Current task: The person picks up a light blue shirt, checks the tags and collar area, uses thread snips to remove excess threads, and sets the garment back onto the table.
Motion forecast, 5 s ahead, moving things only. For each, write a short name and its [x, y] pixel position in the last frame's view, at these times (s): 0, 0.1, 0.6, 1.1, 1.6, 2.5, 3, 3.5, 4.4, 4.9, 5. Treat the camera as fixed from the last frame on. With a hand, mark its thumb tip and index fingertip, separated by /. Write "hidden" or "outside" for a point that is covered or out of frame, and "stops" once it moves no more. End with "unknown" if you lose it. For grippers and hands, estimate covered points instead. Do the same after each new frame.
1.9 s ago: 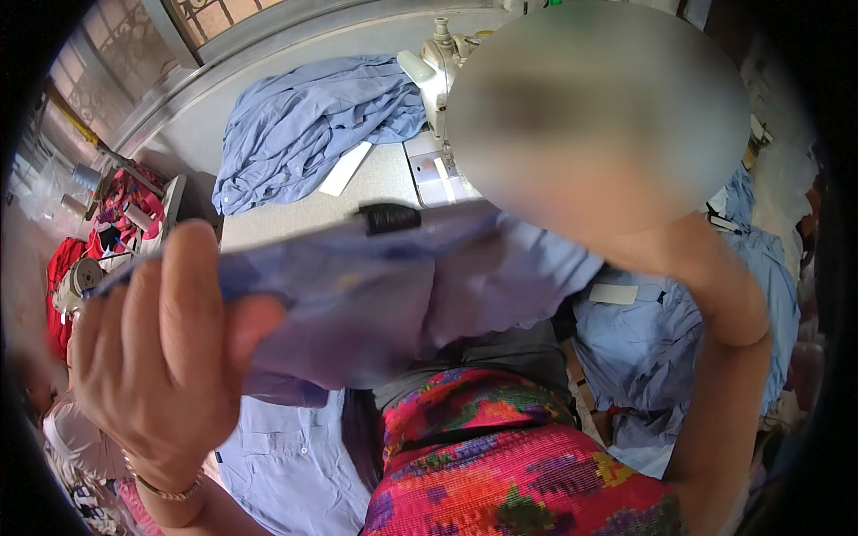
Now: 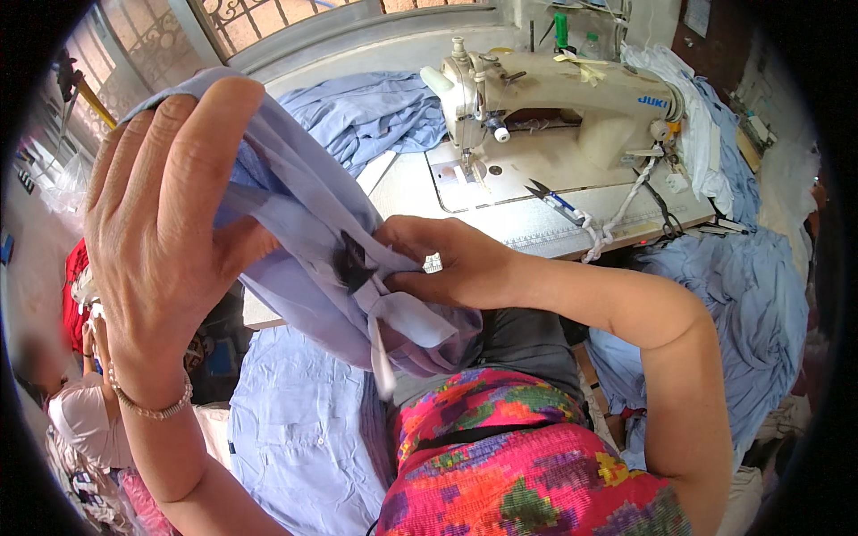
light blue shirt: [328, 248] [308, 247] [385, 214] [405, 168] [404, 199] [431, 253] stops
navy and white hang tag: [382, 362] [407, 361] [476, 212] [166, 333] [558, 125] [466, 246] [456, 243] [456, 235] [401, 190] stops
left hand: [271, 218]/[235, 86] [256, 224]/[214, 94] [205, 153]/[174, 141] unknown
right hand: [394, 282]/[371, 252] [406, 263]/[383, 239] [538, 57]/[504, 42] unknown

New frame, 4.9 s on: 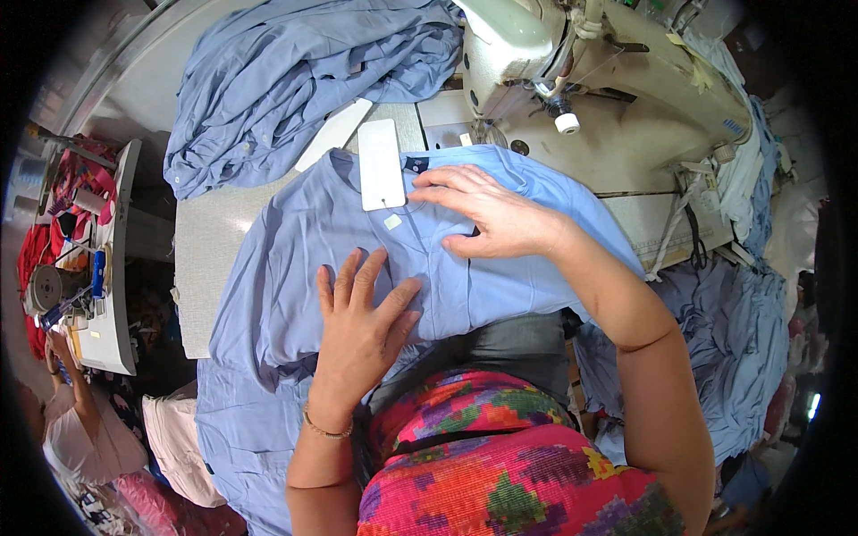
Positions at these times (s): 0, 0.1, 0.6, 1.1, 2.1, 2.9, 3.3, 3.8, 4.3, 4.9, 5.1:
left hand: [411, 315]/[413, 282] [410, 315]/[412, 284] [434, 328]/[426, 292] [435, 328]/[418, 299] [435, 329]/[415, 298] [424, 269]/[422, 263] [382, 264]/[379, 261] [405, 262]/[403, 258] [440, 334]/[435, 303] stops
right hand: [450, 245]/[416, 200] [453, 243]/[417, 199] [453, 241]/[416, 197] [465, 276]/[441, 269] [468, 285]/[447, 279] [467, 283]/[452, 276] [467, 281]/[450, 277] [465, 282]/[447, 277] [447, 278]/[444, 267] [435, 263]/[436, 251] [435, 258]/[436, 247]

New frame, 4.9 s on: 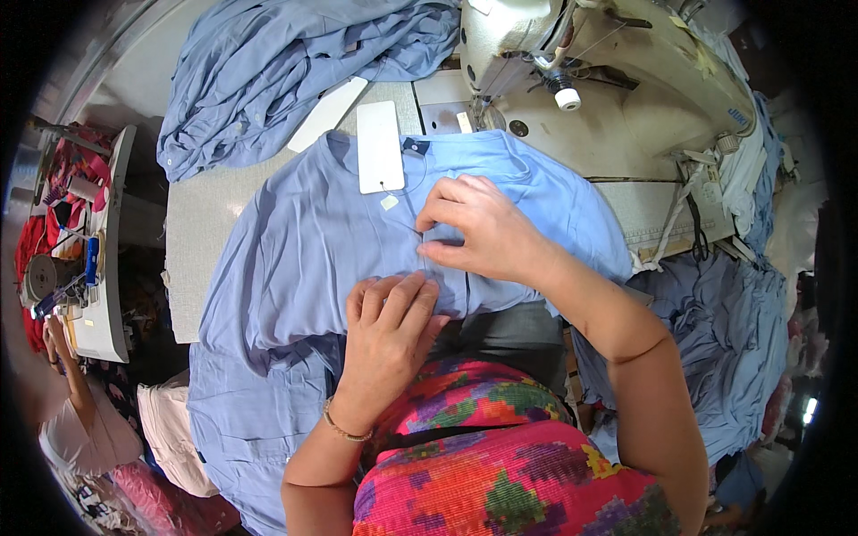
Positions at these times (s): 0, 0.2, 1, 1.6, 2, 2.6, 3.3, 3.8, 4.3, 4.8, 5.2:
left hand: [440, 320]/[433, 287] [440, 320]/[432, 286] [443, 322]/[431, 285] [442, 321]/[433, 284] [442, 321]/[433, 284] [421, 258]/[419, 244] [416, 252]/[412, 248] [401, 259]/[399, 254] [400, 257]/[399, 250] [409, 254]/[408, 247] [384, 273]/[370, 257]
right hand: [429, 245]/[431, 232] [430, 239]/[431, 228] [438, 254]/[436, 247] [434, 260]/[430, 254] [441, 242]/[440, 236] [445, 247]/[428, 232] stops

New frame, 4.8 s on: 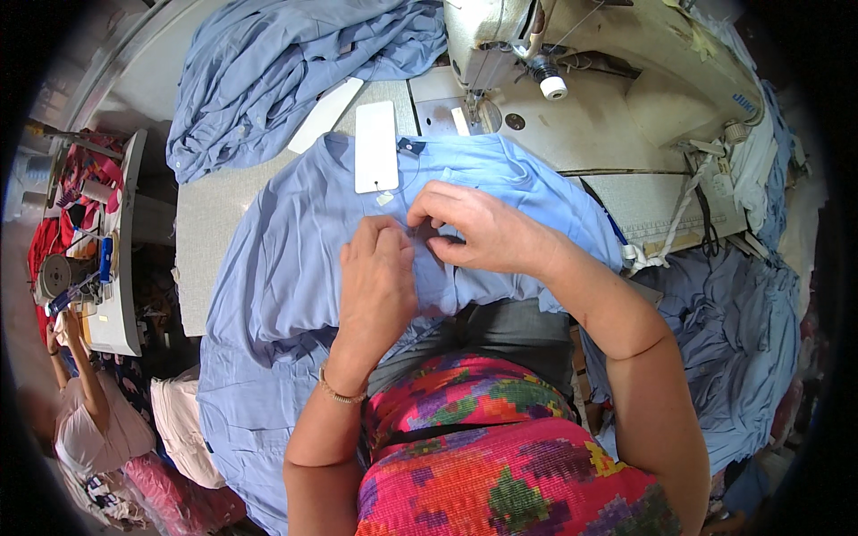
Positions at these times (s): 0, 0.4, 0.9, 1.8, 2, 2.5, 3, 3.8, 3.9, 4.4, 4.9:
left hand: [406, 249]/[404, 242] [382, 268]/[368, 252] [392, 275]/[380, 272] [423, 275]/[416, 254] [425, 273]/[416, 252] [428, 271]/[418, 256] [423, 258]/[419, 252] [424, 265]/[422, 257] stops
right hand: [439, 243]/[421, 226] [438, 241]/[424, 228] [444, 261]/[439, 253] [446, 237]/[446, 235] [445, 233]/[445, 232] [448, 231]/[443, 225] [448, 233]/[445, 228] [444, 235]/[445, 232] [444, 236]/[444, 235] [441, 241]/[443, 237] [439, 239]/[443, 243]

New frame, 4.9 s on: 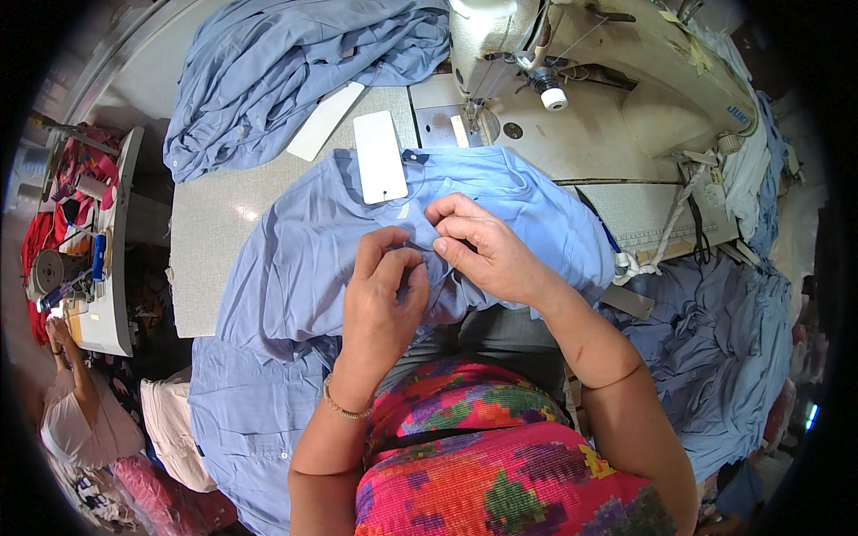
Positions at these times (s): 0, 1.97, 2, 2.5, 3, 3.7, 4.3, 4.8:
left hand: [418, 271]/[414, 262] [405, 259]/[386, 227] [405, 260]/[385, 227] [406, 261]/[385, 227] [442, 291]/[433, 252] [427, 287]/[426, 266] [438, 291]/[435, 271] [447, 294]/[443, 270]
right hand: [436, 245]/[439, 249] [429, 264]/[436, 253] [429, 264]/[436, 253] [432, 264]/[438, 254] [430, 250]/[440, 249] [451, 230]/[454, 230] [453, 227]/[458, 228] [453, 231]/[449, 227]

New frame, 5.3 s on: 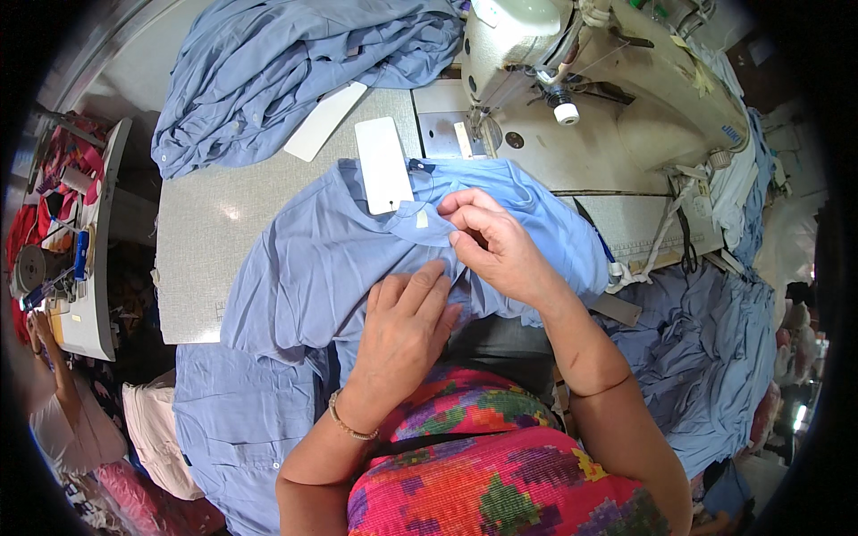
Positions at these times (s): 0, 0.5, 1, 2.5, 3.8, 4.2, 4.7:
left hand: [450, 310]/[447, 280] [453, 315]/[447, 283] [453, 315]/[446, 286] [418, 268]/[419, 260] [426, 283]/[413, 253] [429, 278]/[412, 248] [424, 277]/[421, 264]
right hand: [453, 240]/[451, 236] [454, 239]/[461, 240] [454, 241]/[461, 241] [448, 245]/[452, 241] [450, 242]/[444, 236] [450, 261]/[443, 254] [444, 265]/[442, 251]

